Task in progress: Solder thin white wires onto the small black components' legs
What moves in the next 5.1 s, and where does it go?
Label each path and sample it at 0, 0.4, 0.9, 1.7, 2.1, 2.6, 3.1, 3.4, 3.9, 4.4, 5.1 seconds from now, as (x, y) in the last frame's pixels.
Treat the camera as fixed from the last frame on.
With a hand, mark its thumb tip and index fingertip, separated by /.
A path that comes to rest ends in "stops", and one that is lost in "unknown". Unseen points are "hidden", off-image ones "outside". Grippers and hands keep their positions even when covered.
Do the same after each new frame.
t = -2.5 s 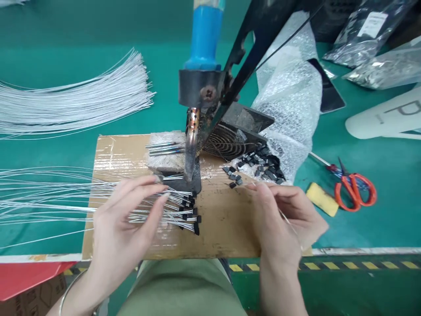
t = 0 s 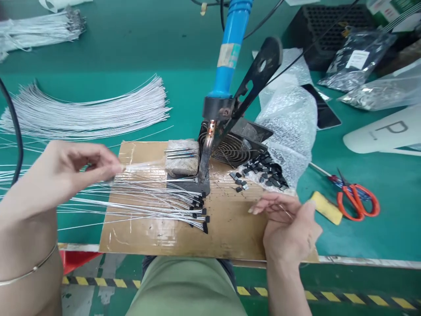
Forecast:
thin silver solder wire: (282, 207) (236, 229) (233, 227) (249, 217) (237, 221) (235, 217) (236, 215) stops
small bunch of white wires: (36, 174) (91, 202) (95, 203) (127, 200) (132, 199) stops
left hand: (122, 167)/(118, 171) (159, 208)/(155, 217) (164, 210)/(158, 222) (197, 205)/(195, 214) (197, 205)/(197, 212) (197, 206)/(195, 213) (195, 206)/(194, 215) (196, 206)/(194, 213) (196, 205)/(196, 209) (195, 204)/(195, 208) (196, 206)/(195, 213)
right hand: (311, 201)/(263, 200) (200, 215)/(200, 220) (197, 215)/(201, 220) (247, 199)/(224, 215) (209, 209)/(203, 207) (207, 208)/(204, 210) (208, 207)/(205, 212) (209, 206)/(204, 209) (211, 204)/(206, 204) (207, 205)/(204, 205) (208, 207)/(208, 210)

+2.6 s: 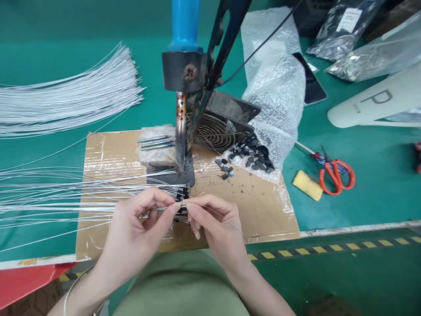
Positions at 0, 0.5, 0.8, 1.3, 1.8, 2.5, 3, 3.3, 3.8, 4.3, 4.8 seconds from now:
thin silver solder wire: (218, 213) (219, 211) (218, 211) (215, 211) (216, 211) (219, 209) (216, 209) (216, 209) (218, 208) (218, 208) (239, 202)
left hand: (177, 204)/(176, 212) (176, 205)/(174, 214) (176, 204)/(175, 211) (176, 203)/(176, 208) (176, 201)/(176, 206) (177, 203)/(176, 212) (176, 201)/(175, 206) (175, 200)/(175, 206) (177, 202)/(177, 208) (177, 201)/(175, 206) (176, 198)/(176, 201)
right hand: (187, 207)/(185, 208) (188, 206)/(185, 210) (189, 204)/(185, 207) (191, 201)/(187, 202) (187, 203)/(184, 203) (189, 205)/(189, 208) (190, 200)/(187, 202) (192, 201)/(187, 202) (191, 200)/(188, 206) (191, 200)/(187, 203) (242, 181)/(207, 187)

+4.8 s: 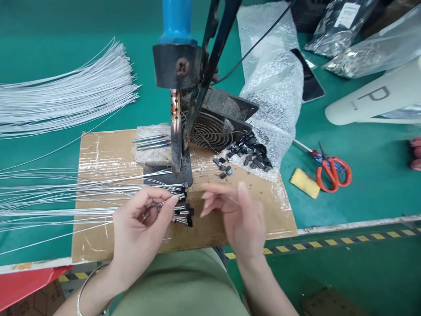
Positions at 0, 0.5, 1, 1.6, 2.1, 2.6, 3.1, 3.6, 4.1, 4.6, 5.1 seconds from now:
thin silver solder wire: (237, 202) (246, 211) (250, 206) (223, 211) (222, 211) (223, 203) (219, 212) (217, 209) stops
small bunch of white wires: (86, 212) (86, 211) (86, 210) (87, 203) (88, 202) (89, 195) (87, 187) (86, 184) (86, 182) (84, 183) (82, 183)
small black component: (223, 176) (224, 176) (217, 186) (183, 195) (182, 195) (180, 186) (180, 182) (180, 178) stops
left hand: (173, 199)/(173, 202) (174, 201)/(175, 203) (170, 200)/(171, 202) (178, 203)/(179, 211) (178, 202)/(180, 208) (176, 193)/(175, 199) (174, 186)/(173, 191) (172, 181)/(169, 185) stops
right hand: (240, 181)/(205, 188) (227, 176)/(225, 178) (218, 182)/(218, 185) (189, 196)/(186, 196) (186, 196)/(184, 197) (223, 193)/(201, 172) (204, 192)/(204, 205) (194, 190)/(202, 200) stops

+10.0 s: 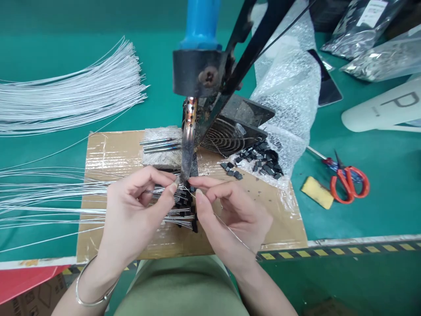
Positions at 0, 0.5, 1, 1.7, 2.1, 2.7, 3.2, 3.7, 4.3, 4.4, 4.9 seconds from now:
thin silver solder wire: (220, 220) (219, 226) (218, 228) (218, 229) (219, 229) (219, 228) (220, 227) (222, 224) (223, 217) stops

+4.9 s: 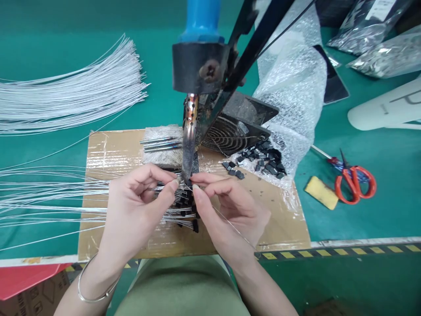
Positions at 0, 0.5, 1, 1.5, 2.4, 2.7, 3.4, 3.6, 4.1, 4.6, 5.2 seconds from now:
thin silver solder wire: (224, 216) (224, 216) (226, 217) (242, 209) (274, 187) (272, 188) (279, 201) (254, 225) (229, 242) (228, 243) (247, 224)
small bunch of white wires: hidden hidden hidden hidden hidden (30, 134) outside outside (15, 245) (29, 244) (90, 220)
left hand: (179, 183)/(176, 188) (178, 182)/(175, 188) (179, 185)/(176, 190) (179, 187)/(177, 194) (108, 122)/(100, 112) (106, 112)/(108, 116) (62, 138)/(66, 148) (101, 209)/(97, 214) (132, 225)/(128, 238) (150, 228)/(142, 217) (187, 213)/(185, 225)
right hand: (196, 191)/(199, 202) (197, 190)/(199, 203) (197, 191)/(201, 202) (220, 183)/(223, 189) (305, 182)/(266, 181) (301, 182)/(265, 183) (293, 189)/(259, 193) (235, 208)/(220, 217) (185, 229)/(191, 238) (186, 228)/(193, 242) (222, 200)/(208, 210)

